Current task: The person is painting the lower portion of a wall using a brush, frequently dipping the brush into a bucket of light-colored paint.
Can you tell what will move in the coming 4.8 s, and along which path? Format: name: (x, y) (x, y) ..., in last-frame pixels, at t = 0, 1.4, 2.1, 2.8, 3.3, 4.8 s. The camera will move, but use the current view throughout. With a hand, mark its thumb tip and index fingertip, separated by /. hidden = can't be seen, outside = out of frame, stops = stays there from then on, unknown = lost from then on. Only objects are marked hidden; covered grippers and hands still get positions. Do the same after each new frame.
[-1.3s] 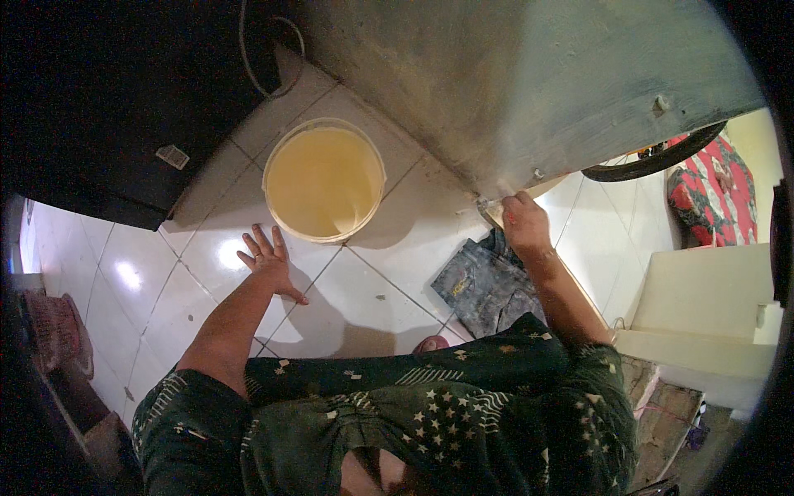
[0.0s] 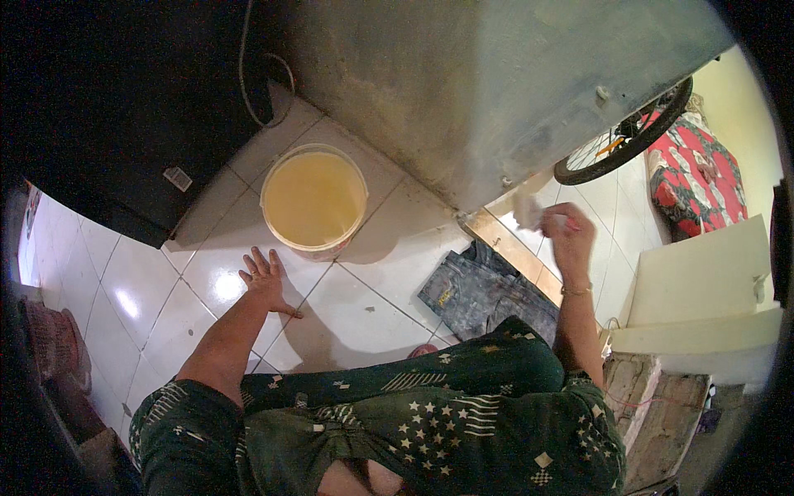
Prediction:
paintbrush with red-tipped handle: (543, 218) (582, 179) (604, 150) (555, 146) (580, 98) (521, 93)
right hand: (544, 215)/(541, 212) (585, 194)/(587, 188) (581, 186)/(584, 177) (544, 180)/(537, 163) (569, 138)/(562, 117) (504, 131)/(503, 113)

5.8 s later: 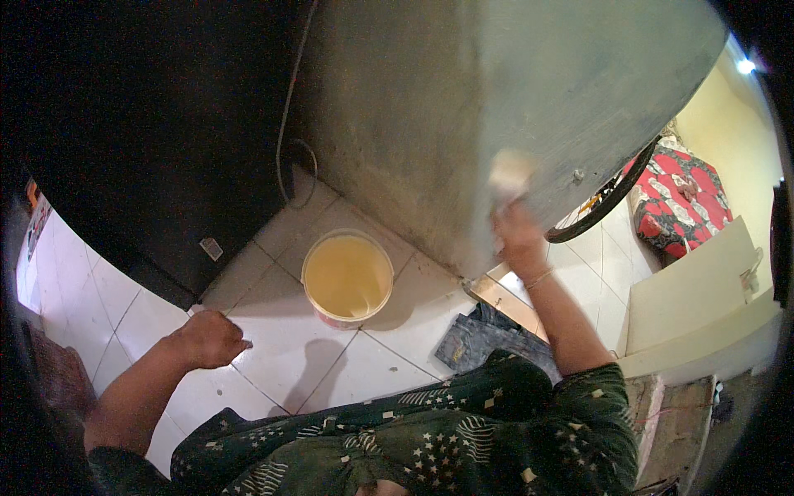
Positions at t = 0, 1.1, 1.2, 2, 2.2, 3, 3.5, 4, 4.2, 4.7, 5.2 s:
paintbrush with red-tipped handle: (509, 193) (484, 180) (525, 109) (428, 224) (418, 228) (393, 232) (417, 185) (513, 27) (502, 13) (636, 28) (461, 173)
right hand: (504, 227)/(497, 208) (481, 189)/(478, 180) (520, 137)/(515, 120) (430, 233)/(425, 228) (419, 237)/(419, 231) (395, 236)/(396, 230) (418, 200)/(420, 196) (512, 42)/(510, 26) (497, 29)/(493, 17) (631, 74)/(630, 46) (466, 192)/(460, 182)

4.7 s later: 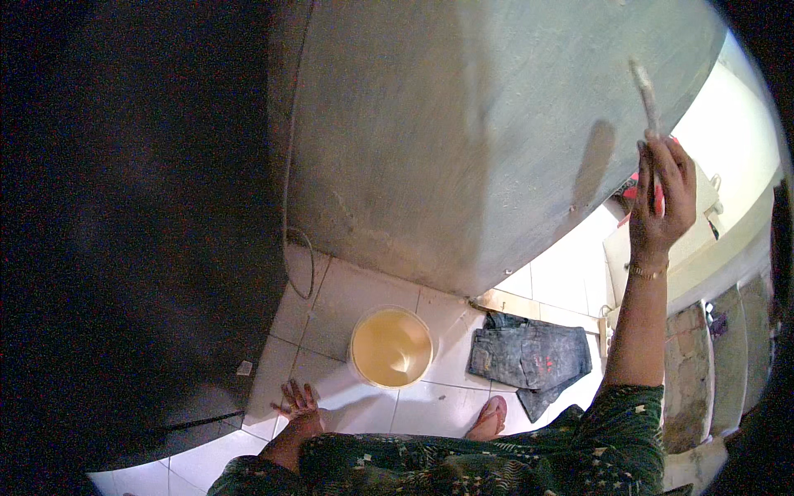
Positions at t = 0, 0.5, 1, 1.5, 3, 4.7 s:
paintbrush with red-tipped handle: (651, 118) (468, 228) (434, 208) (495, 31) (401, 267) (312, 220)
left hand: (314, 404)/(305, 384) (318, 414)/(308, 386) (319, 406)/(308, 383) (314, 409)/(308, 388) (323, 440)/(304, 386) (327, 442)/(308, 384)
right hand: (639, 161)/(645, 140) (477, 247)/(469, 237) (437, 239)/(432, 227) (470, 64)/(465, 51) (412, 274)/(405, 266) (310, 226)/(310, 222)

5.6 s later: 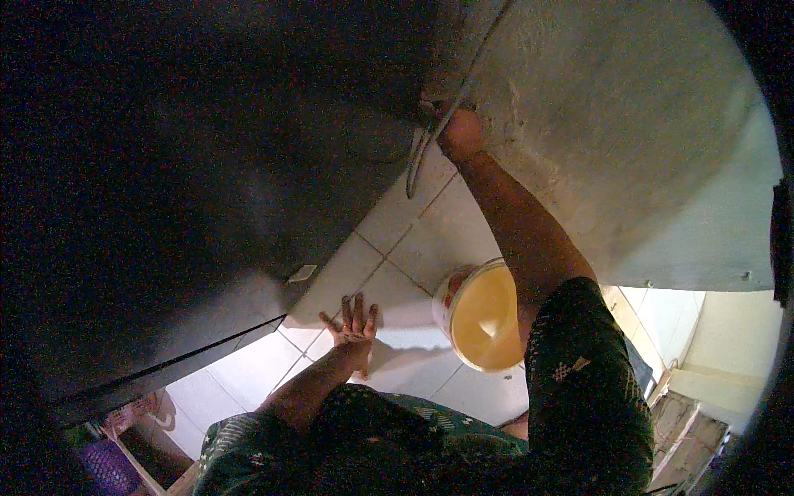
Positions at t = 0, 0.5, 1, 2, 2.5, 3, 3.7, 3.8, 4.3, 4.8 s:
paintbrush with red-tipped handle: (434, 112) (442, 131) (451, 149) (469, 191) (610, 3) (498, 155) outside (621, 8) (516, 355) (562, 369)
left hand: (366, 374)/(372, 306) (366, 374)/(370, 306) (366, 370)/(371, 304) (369, 363)/(371, 306) (371, 334)/(376, 307) (366, 350)/(373, 304) (367, 341)/(372, 307) (365, 343)/(370, 307) (365, 369)/(369, 304) (358, 350)/(362, 299)
right hand: (436, 118)/(435, 108) (458, 151)/(460, 146) (477, 122)/(477, 116) (482, 200)/(480, 192) (585, 55)/(573, 31) (501, 168)/(498, 160) (584, 25)/(574, 4) (625, 52)/(620, 25) (517, 401)/(515, 385) (577, 381)/(574, 369)

